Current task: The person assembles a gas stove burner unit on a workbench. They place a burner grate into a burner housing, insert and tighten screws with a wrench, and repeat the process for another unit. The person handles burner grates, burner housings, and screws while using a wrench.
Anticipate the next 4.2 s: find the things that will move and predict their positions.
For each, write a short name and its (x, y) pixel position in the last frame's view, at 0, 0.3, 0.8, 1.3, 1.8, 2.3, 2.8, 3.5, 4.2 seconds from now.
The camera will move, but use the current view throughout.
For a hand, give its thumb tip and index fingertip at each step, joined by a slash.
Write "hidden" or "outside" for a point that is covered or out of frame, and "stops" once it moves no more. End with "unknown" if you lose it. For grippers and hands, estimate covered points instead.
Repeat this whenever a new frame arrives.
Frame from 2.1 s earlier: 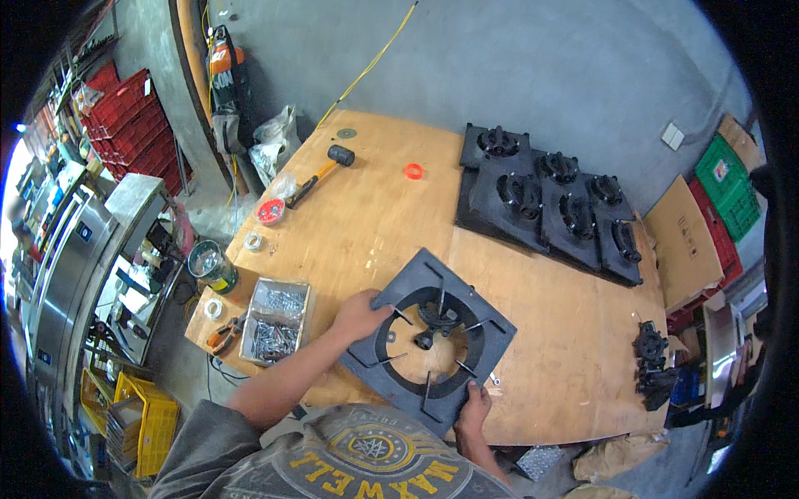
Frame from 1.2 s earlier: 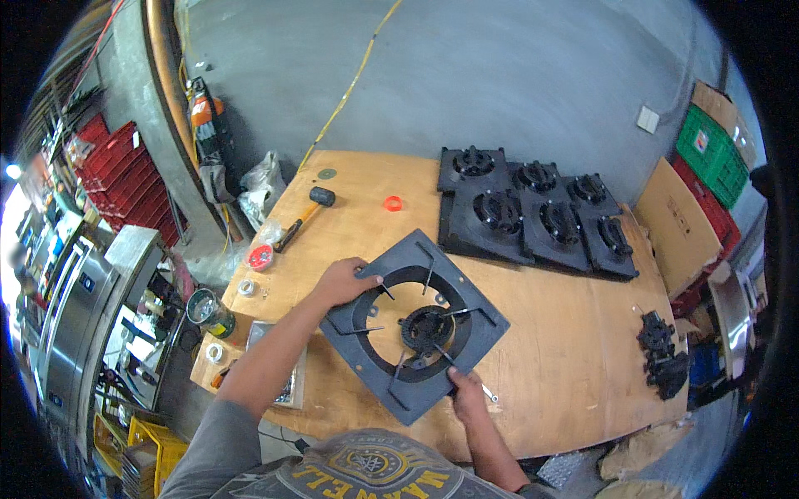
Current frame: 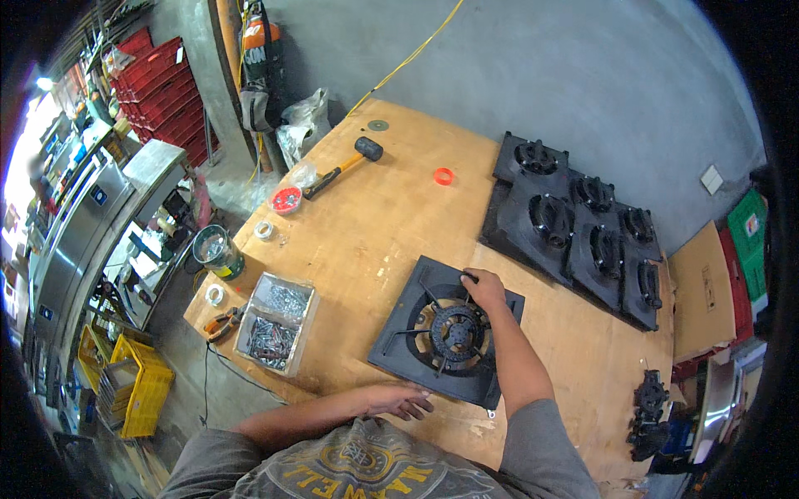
square black burner housing: (447, 332) (460, 335) (482, 336) (470, 340) (457, 341) (441, 344) (379, 355) stops
left hand: (423, 394)/(431, 396) (398, 356)/(405, 363) (404, 346)/(402, 341) (392, 341)/(389, 336) (299, 318)/(294, 305) (280, 340)/(274, 331) (292, 347)/(285, 340) (274, 305)/(278, 290) (314, 311)/(312, 301)
right hand: (462, 279)/(467, 271) (481, 280)/(483, 276) (501, 283)/(501, 282) (492, 287)/(493, 288) (513, 332)/(523, 326) (498, 365)/(500, 358) (386, 376)/(387, 370) (402, 383)/(405, 375) (403, 386)/(408, 377)

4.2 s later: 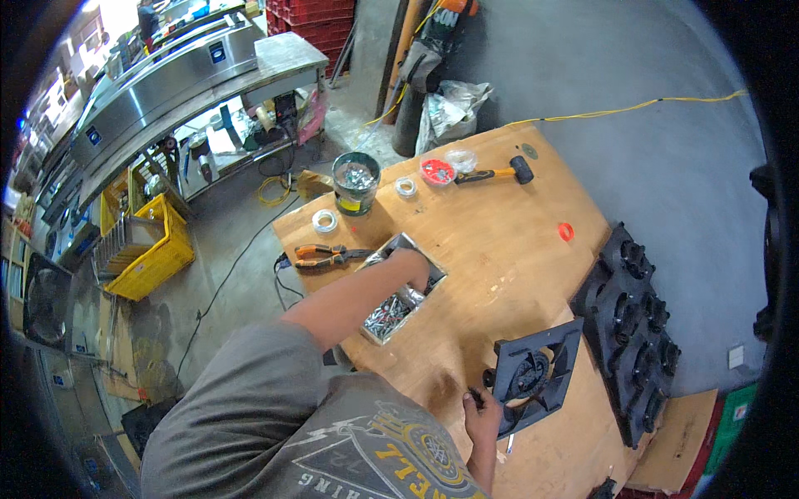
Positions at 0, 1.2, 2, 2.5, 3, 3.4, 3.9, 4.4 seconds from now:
small steel nuts: hidden hidden hidden hidden hidden hidden (463, 324) (444, 319)
left hand: (414, 290)/(413, 278) (412, 288)/(417, 281) (422, 282)/(422, 277) (428, 278)/(430, 273) (427, 272)/(426, 266) (426, 275)/(424, 272) (455, 328)/(456, 324) (433, 321)/(436, 319)
right hand: (466, 397)/(471, 391) (464, 400)/(469, 394) (459, 401)/(465, 393) (453, 397)/(458, 387) (449, 393)/(453, 381) (452, 396)/(459, 384) (447, 400)/(454, 389) (444, 408)/(450, 396)

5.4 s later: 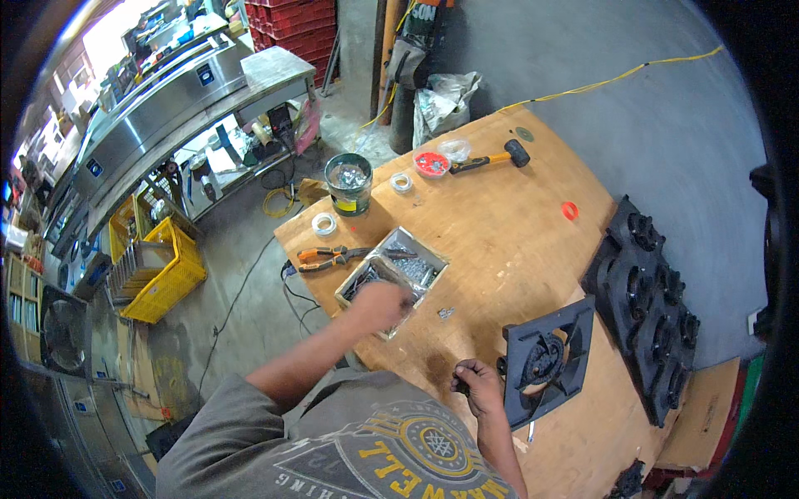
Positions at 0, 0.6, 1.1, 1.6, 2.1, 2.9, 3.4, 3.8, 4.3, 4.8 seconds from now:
square black burner housing: (548, 361) (548, 361) (548, 361) (548, 361) (548, 361) (544, 358) (543, 353) (526, 378) (521, 395) (526, 399)
round cast iron burner: (542, 359) (542, 359) (542, 359) (542, 359) (542, 359) (542, 361) (542, 356) (525, 382) (520, 395) (523, 398)
steel screw: hidden (372, 287) (455, 367) (469, 374) (490, 385) hidden hidden hidden hidden (463, 361)
left hand: (404, 315)/(402, 307) (376, 295)/(371, 286) (452, 377)/(452, 363) (470, 386)/(471, 372) (495, 392)/(495, 384) (499, 340)/(500, 350) (504, 349)/(508, 353) (483, 377)/(491, 381) (466, 349)/(470, 354) (469, 342)/(469, 350)
right hand: (458, 368)/(456, 367) (465, 375)/(462, 375) (462, 370)/(455, 362) (478, 373)/(476, 373) (494, 389)/(492, 388) (509, 372)/(509, 372) (517, 362)/(514, 363) (507, 395)/(505, 395) (512, 410)/(514, 407) (526, 403)/(524, 397)

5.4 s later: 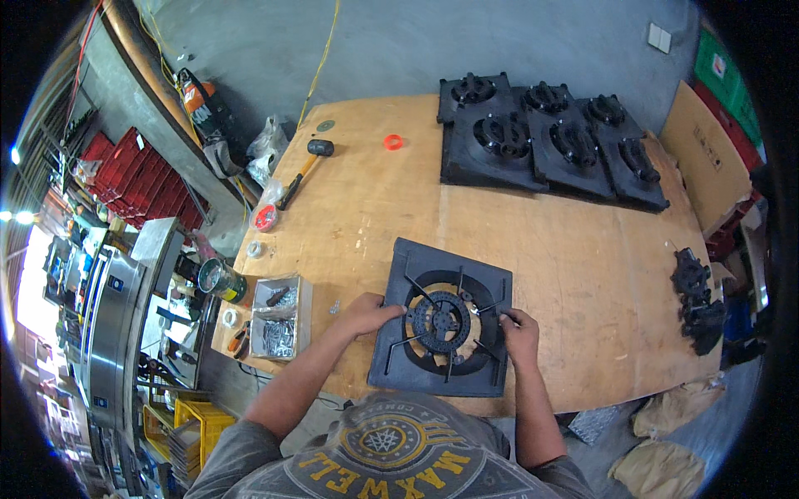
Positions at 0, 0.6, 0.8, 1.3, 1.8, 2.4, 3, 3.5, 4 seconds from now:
left hand: (404, 309)/(391, 313) (402, 318)/(400, 313) (401, 317)/(400, 313) (399, 315)/(397, 312) (400, 315)/(398, 314) (403, 315)/(400, 313) (403, 311)/(401, 313) (393, 309)/(404, 312) (400, 318)/(413, 325)
right hand: (501, 318)/(503, 312) (497, 324)/(497, 321) (496, 325)/(497, 321) (440, 317)/(445, 311) (408, 314)/(411, 309) (415, 317)/(417, 310) (417, 319)/(418, 314) (415, 313)/(419, 310) (417, 311)/(419, 304)

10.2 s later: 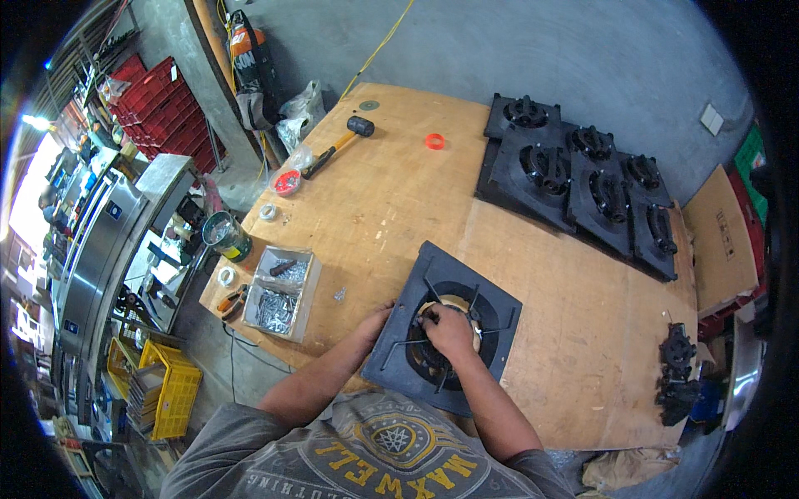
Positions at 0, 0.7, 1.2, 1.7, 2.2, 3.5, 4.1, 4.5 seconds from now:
left hand: (401, 311)/(410, 303) (409, 321)/(420, 322) (414, 332)/(427, 335) (426, 322)/(440, 326) (424, 327)/(439, 331) (422, 324)/(434, 322) (297, 298)/(290, 294) (295, 323)/(287, 315)
right hand: (423, 320)/(428, 313) (423, 319)/(428, 313) (427, 316)/(431, 308) (424, 319)/(447, 273) (426, 316)/(443, 268) (428, 319)/(442, 269) (467, 327)/(476, 308) (469, 335)/(474, 323)

